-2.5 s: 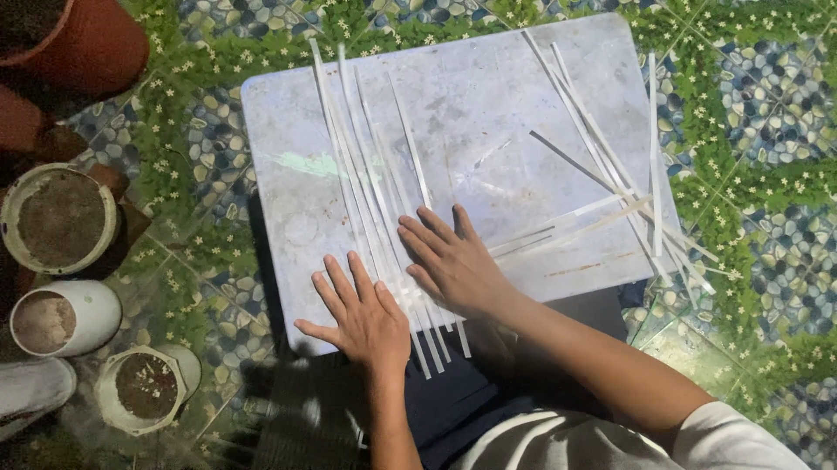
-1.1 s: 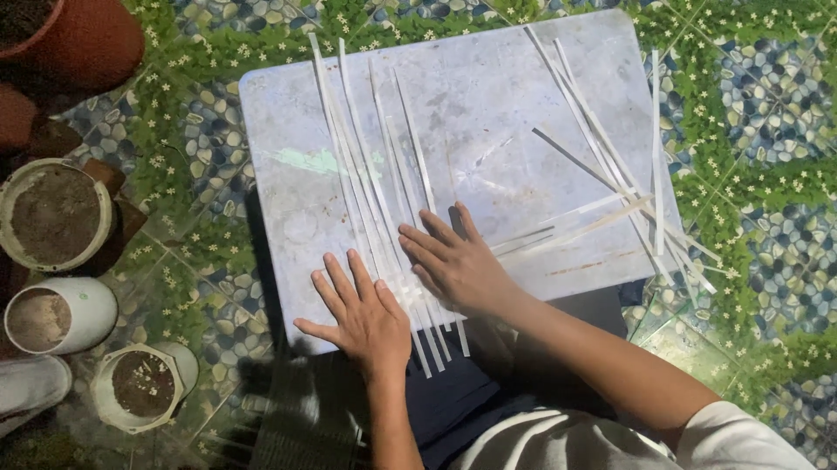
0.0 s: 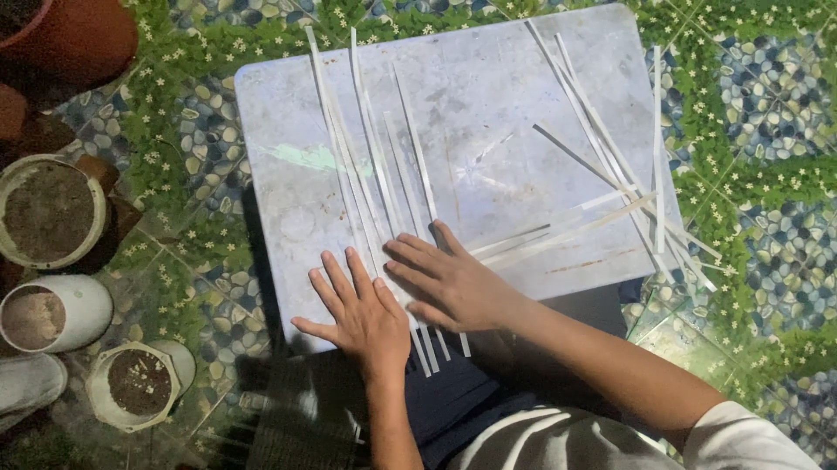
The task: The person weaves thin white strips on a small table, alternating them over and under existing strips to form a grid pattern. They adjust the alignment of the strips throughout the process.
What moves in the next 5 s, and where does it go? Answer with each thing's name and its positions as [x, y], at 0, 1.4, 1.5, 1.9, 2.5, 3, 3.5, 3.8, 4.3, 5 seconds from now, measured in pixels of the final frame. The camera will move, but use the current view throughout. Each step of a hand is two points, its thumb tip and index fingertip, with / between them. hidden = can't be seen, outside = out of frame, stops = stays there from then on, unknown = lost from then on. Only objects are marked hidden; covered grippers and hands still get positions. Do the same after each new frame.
right hand: [407, 307]/[388, 267] [415, 325]/[396, 271] [415, 326]/[397, 272] [417, 325]/[400, 275] [425, 321]/[411, 261] [426, 320]/[413, 264] [435, 305]/[419, 266] [444, 305]/[430, 257] [440, 320]/[424, 253] [455, 321]/[439, 244]

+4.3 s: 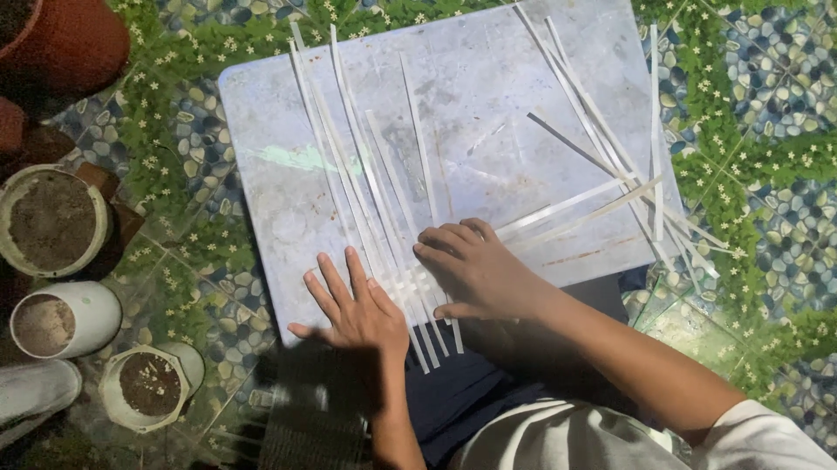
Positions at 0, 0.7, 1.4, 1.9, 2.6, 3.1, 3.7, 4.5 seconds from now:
right hand: [433, 318]/[415, 251] [449, 318]/[429, 241] [449, 290]/[439, 242] [451, 290]/[441, 247] [474, 354]/[430, 274] [464, 335]/[436, 267] [457, 345]/[436, 276] [435, 303]/[424, 263]

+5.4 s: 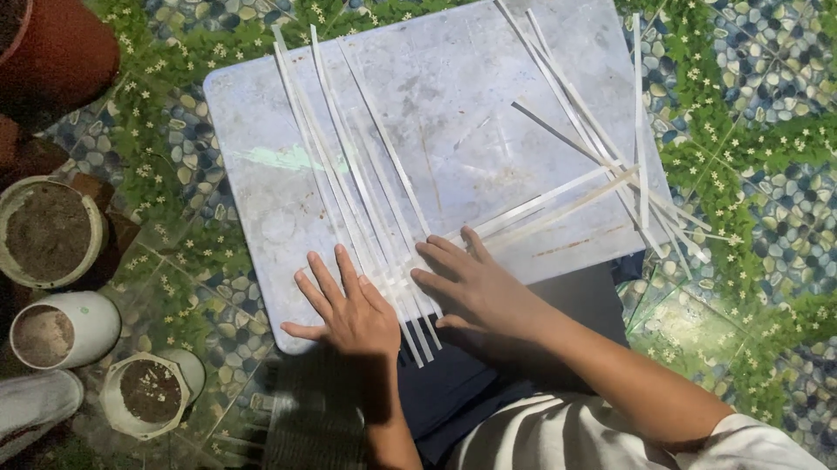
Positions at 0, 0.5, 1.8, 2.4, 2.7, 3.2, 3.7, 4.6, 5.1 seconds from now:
thin white strip: [409, 193] [410, 193] [400, 183] [397, 181] [399, 181] [398, 180] [397, 181] [396, 183] [419, 218]
left hand: [360, 279]/[341, 248] [362, 281]/[340, 248] [357, 281]/[336, 247] [376, 263]/[356, 231] [377, 262]/[357, 229] [377, 264]/[356, 230] [376, 264]/[354, 230] [376, 270]/[354, 236] [379, 271]/[355, 237]
right hand: [435, 324]/[416, 277] [399, 260]/[402, 244] [383, 220]/[398, 223] [369, 224]/[392, 221] [371, 232]/[396, 222] [364, 223]/[396, 221] [362, 220]/[396, 221] [373, 226]/[396, 222] [403, 263]/[411, 235]

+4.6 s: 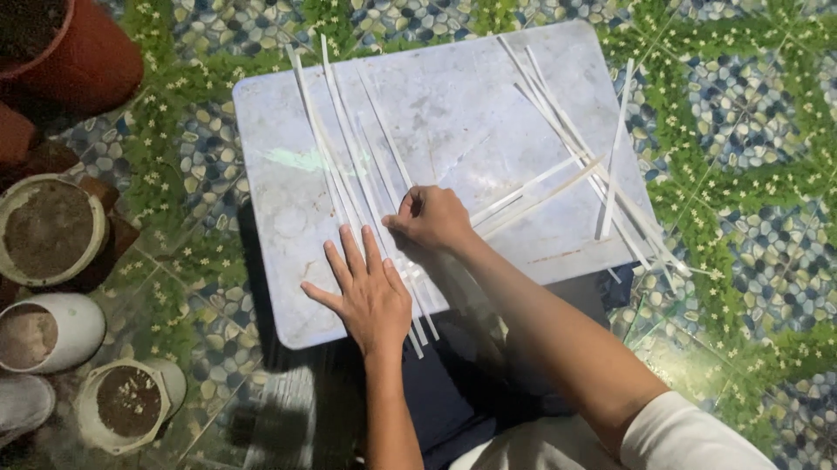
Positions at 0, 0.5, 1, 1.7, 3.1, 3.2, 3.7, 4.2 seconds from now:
thin white strip: [616, 149] [616, 149] [616, 149] [625, 140] [745, 59] [743, 47] [762, 215] [550, 237]
thin white strip: [407, 184] [428, 210] stops
left hand: [384, 262]/[366, 229] [387, 263]/[366, 231] [375, 281]/[350, 244] [379, 283]/[356, 245] [388, 295]/[382, 271] [395, 292]/[386, 270] [412, 266]/[397, 225] [410, 261]/[393, 222]
right hand: [383, 223]/[404, 221] [413, 250]/[420, 227] [449, 299]/[445, 271] [637, 212]/[644, 185] [824, 186]/[817, 169] outside/[836, 165] outside [472, 242]/[454, 227]

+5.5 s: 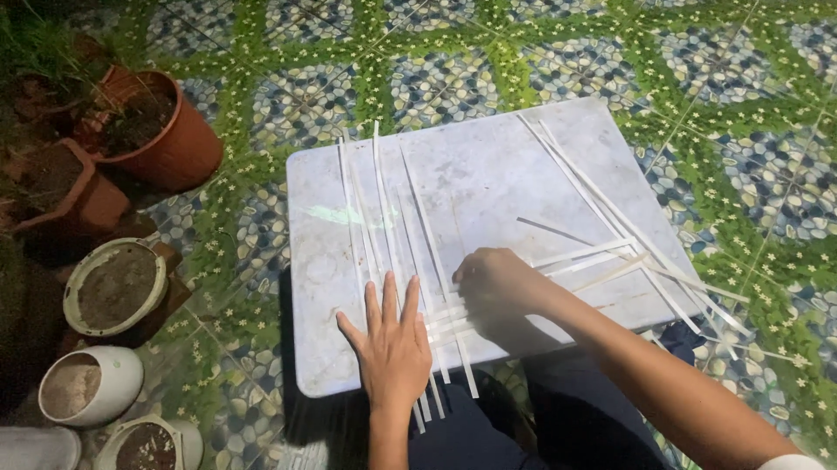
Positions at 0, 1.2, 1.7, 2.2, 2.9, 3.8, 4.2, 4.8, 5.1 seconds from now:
thin white strip: [543, 291] [531, 284] [528, 283] [520, 283] [513, 282] [502, 280] [501, 282] [497, 282] [487, 274]
thin white strip: [435, 264] [435, 267] [432, 265] [430, 267] [429, 256] [415, 248] stops
left hand: [421, 317]/[414, 276] [417, 313]/[396, 275] [413, 314]/[397, 277] [413, 316]/[396, 279] [416, 313]/[387, 279] [419, 324]/[367, 290] stops
right hand: [464, 302]/[460, 286] [431, 289]/[445, 283] [420, 296]/[436, 276] [411, 280]/[431, 263] [413, 288]/[416, 287] [401, 291]/[412, 281] [396, 291]/[409, 281] [392, 286]/[406, 276] [391, 273]/[407, 265]

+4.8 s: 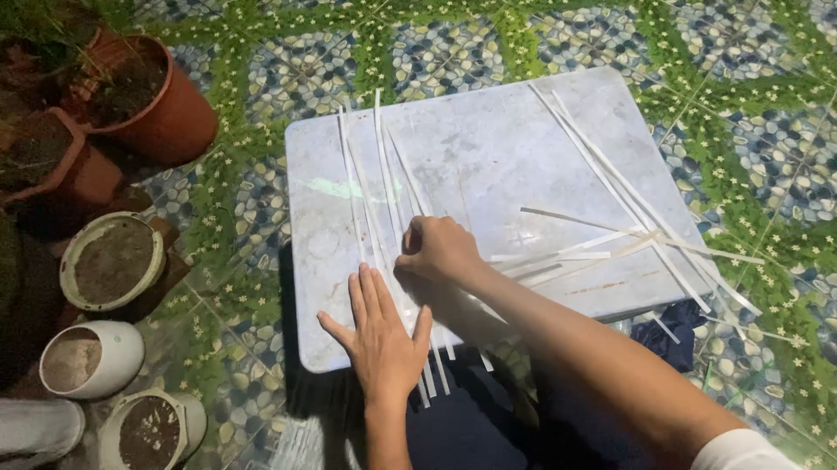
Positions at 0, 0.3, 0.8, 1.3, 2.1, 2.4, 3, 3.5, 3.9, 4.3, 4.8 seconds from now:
thin white strip: [505, 258] [494, 251] [477, 239] [479, 233] [477, 240] [473, 242] [474, 243] [471, 243] [474, 245] [462, 244] [458, 239]
left hand: [426, 306]/[373, 269] [428, 306]/[373, 271] [423, 313]/[373, 271] [427, 312]/[352, 277] [417, 319]/[349, 285] [415, 324]/[348, 286] [415, 321]/[347, 286] [417, 311]/[348, 285] [417, 312]/[349, 286] [417, 315]/[348, 287] [417, 326]/[347, 289]
right hand: [397, 263]/[411, 252] [396, 249]/[412, 240] [392, 262]/[393, 261] [401, 265]/[397, 261] [380, 268]/[392, 258] [373, 263]/[386, 253] [370, 245]/[358, 238] [353, 256]/[343, 233] [372, 250]/[380, 240] [369, 244]/[380, 234] [392, 264]/[390, 258]

